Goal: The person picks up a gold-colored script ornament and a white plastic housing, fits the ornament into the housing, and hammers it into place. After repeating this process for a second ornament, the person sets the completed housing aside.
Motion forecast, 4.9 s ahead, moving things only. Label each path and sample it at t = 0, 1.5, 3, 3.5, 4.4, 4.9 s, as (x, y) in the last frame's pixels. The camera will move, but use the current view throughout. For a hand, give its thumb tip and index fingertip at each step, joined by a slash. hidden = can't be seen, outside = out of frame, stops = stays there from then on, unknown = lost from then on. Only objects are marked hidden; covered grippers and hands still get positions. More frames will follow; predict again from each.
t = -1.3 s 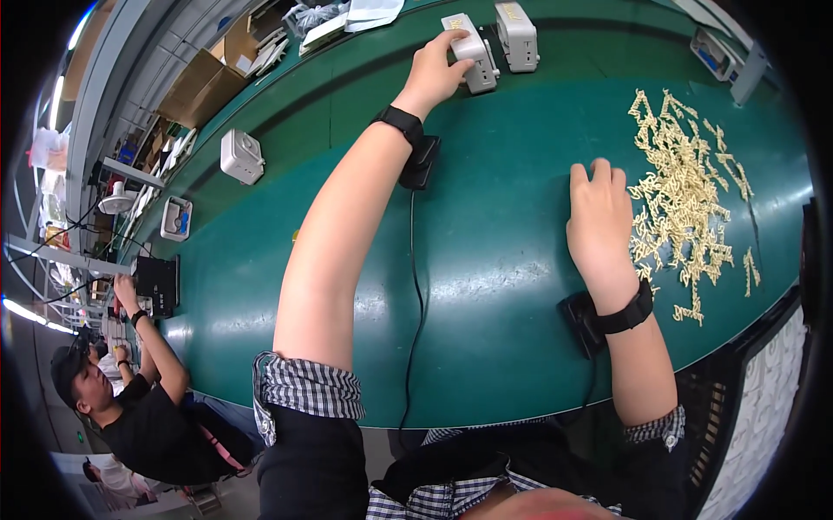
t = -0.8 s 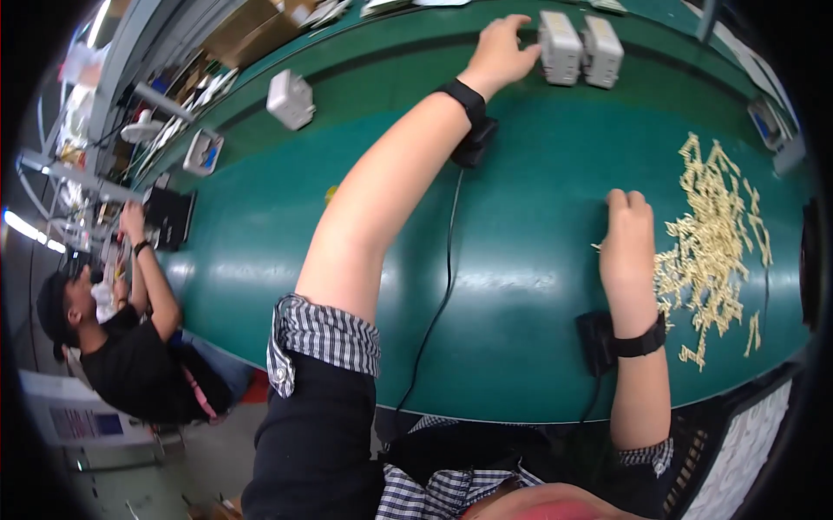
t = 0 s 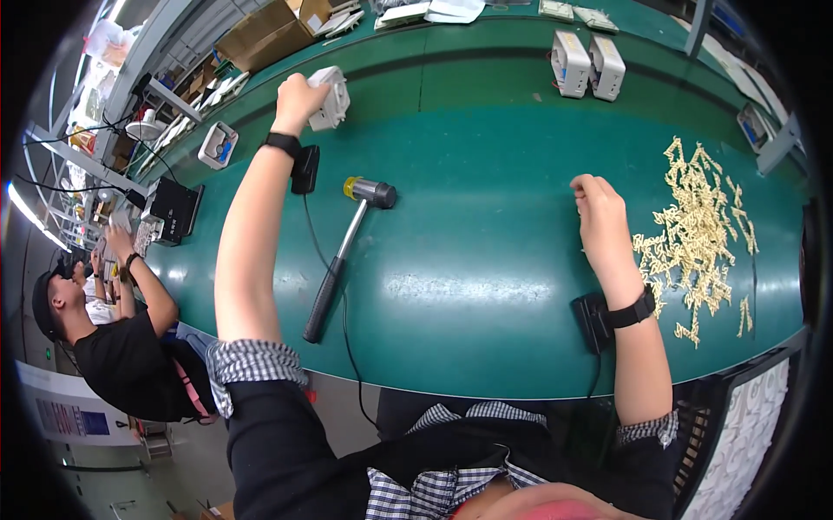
rubber mallet with yellow and black head: (346, 244) (346, 244) (346, 244) (353, 225) (372, 205) (267, 181)
white plastic housing: (328, 99) (445, 309) (435, 307) (472, 228) (476, 215) (475, 213)
gold script ornament: (577, 195) (446, 314) (456, 311) (471, 217) (476, 199) (476, 199)
left hand: (329, 85)/(313, 78) (415, 314)/(429, 300) (409, 325)/(434, 308) (340, 266)/(330, 260) (363, 284)/(354, 312) (311, 288)/(330, 306)
right hand: (589, 198)/(583, 185) (489, 351)/(469, 287) (509, 332)/(467, 309) (525, 258)/(514, 222) (520, 243)/(522, 191) (518, 246)/(523, 196)

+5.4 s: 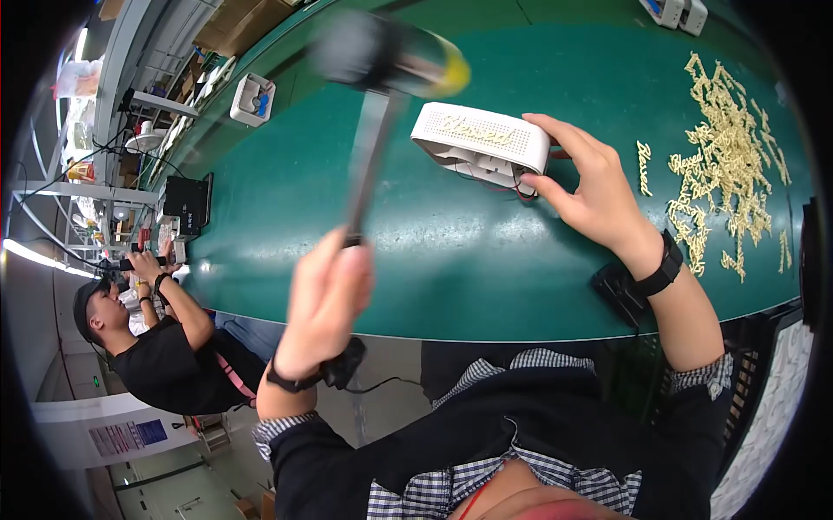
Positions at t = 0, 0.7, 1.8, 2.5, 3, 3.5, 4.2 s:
rubber mallet with yellow and black head: (370, 149) (373, 187) (366, 170) stops
white plastic housing: (480, 147) (486, 138) (370, 18) (386, 7) stops
white plastic housing: (252, 99) (252, 99) (252, 99) (321, 64) (486, 233) (488, 232) (506, 226)
gold script ornament: (478, 131) (482, 122) (356, 1) outside stops
gold script ornament: (643, 168) (643, 168) (600, 133) (576, 150) (545, 173) (475, 207) (507, 230)
left hand: (340, 253)/(353, 283) (356, 234)/(343, 229) (356, 19)/outside (292, 98)/(282, 84) (450, 255)/(453, 193) (465, 221)/(473, 197) (484, 243)/(497, 222)
right hand: (533, 171)/(528, 113) (529, 180)/(537, 121) (604, 135)/(592, 118) (578, 134)/(582, 132) (563, 131)/(561, 116) (541, 231)/(508, 164) (541, 243)/(510, 196)

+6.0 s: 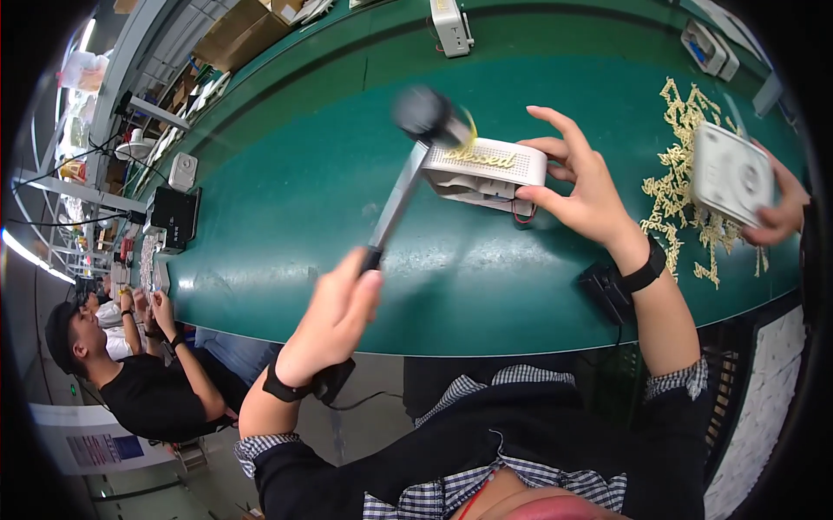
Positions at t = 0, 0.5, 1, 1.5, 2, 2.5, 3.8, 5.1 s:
rubber mallet with yellow and black head: (397, 201) (293, 181) (342, 188) (356, 197) (387, 192) (357, 206) (352, 216) (352, 216)
white plastic housing: (485, 174) (481, 168) (480, 169) (480, 167) (475, 176) (476, 176) (476, 176) (470, 21)
white housing with turntable top: (731, 175) (731, 175) (731, 175) (731, 175) (731, 175) (731, 175) (566, 125) (455, 16)
left hand: (343, 268)/(350, 278) (317, 267)/(333, 280) (339, 267)/(347, 283) (368, 285)/(370, 293) (375, 274)/(374, 286) (350, 255)/(335, 218) (542, 145)/(547, 96) (486, 27)/(430, 25)
right hand: (525, 194)/(529, 111) (517, 196)/(526, 111) (513, 197)/(523, 113) (514, 196)/(523, 109) (513, 204)/(526, 115) (556, 152)/(559, 86) (572, 161)/(552, 106) (569, 152)/(573, 103)

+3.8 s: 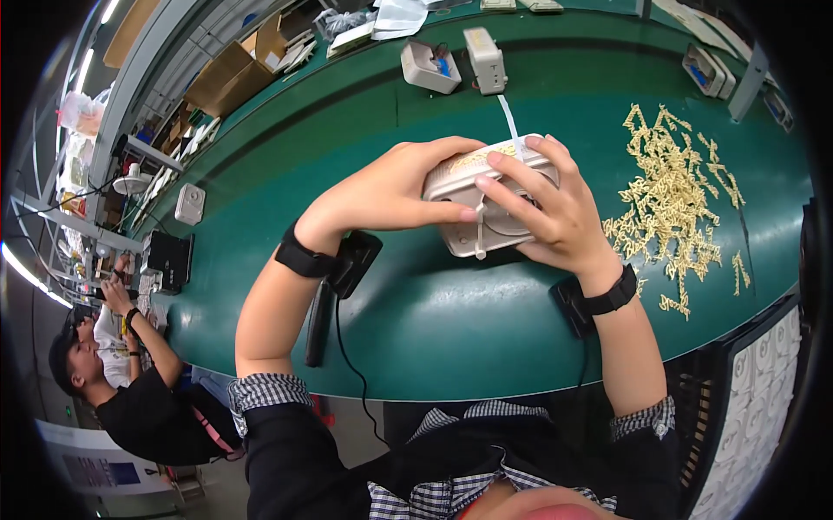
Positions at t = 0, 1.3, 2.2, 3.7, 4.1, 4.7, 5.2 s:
white plastic housing: (431, 66) (434, 72) (459, 68) (545, 71) stops
white housing with turntable top: (488, 198) (443, 78) stops
gold script ornament: hidden hidden hidden hidden hidden (542, 155) (475, 202)
left hand: (475, 214)/(486, 160) (449, 77)/(397, 79) (460, 85)/(414, 68) (279, 365)/(262, 340) (326, 371)/(296, 348) (334, 345)/(308, 322) (326, 347)/(306, 327)
right hand: (518, 217)/(485, 173) (519, 206)/(519, 157) (499, 206)/(505, 177) (572, 208)/(569, 188) (571, 182)/(566, 163) (557, 174)/(547, 152) (479, 213)/(470, 201)

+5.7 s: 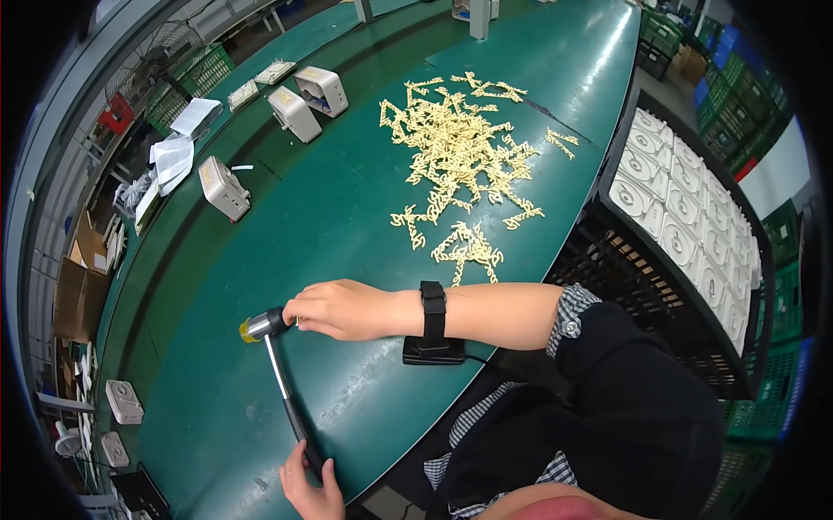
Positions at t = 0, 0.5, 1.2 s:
gold script ornament: (295, 320) (310, 333) (303, 391)
left hand: (321, 465)/(294, 448) (314, 393)/(282, 359) (301, 396)/(303, 389)
right hand: (306, 327)/(296, 318) (304, 354)/(304, 346) (316, 388)/(308, 387)

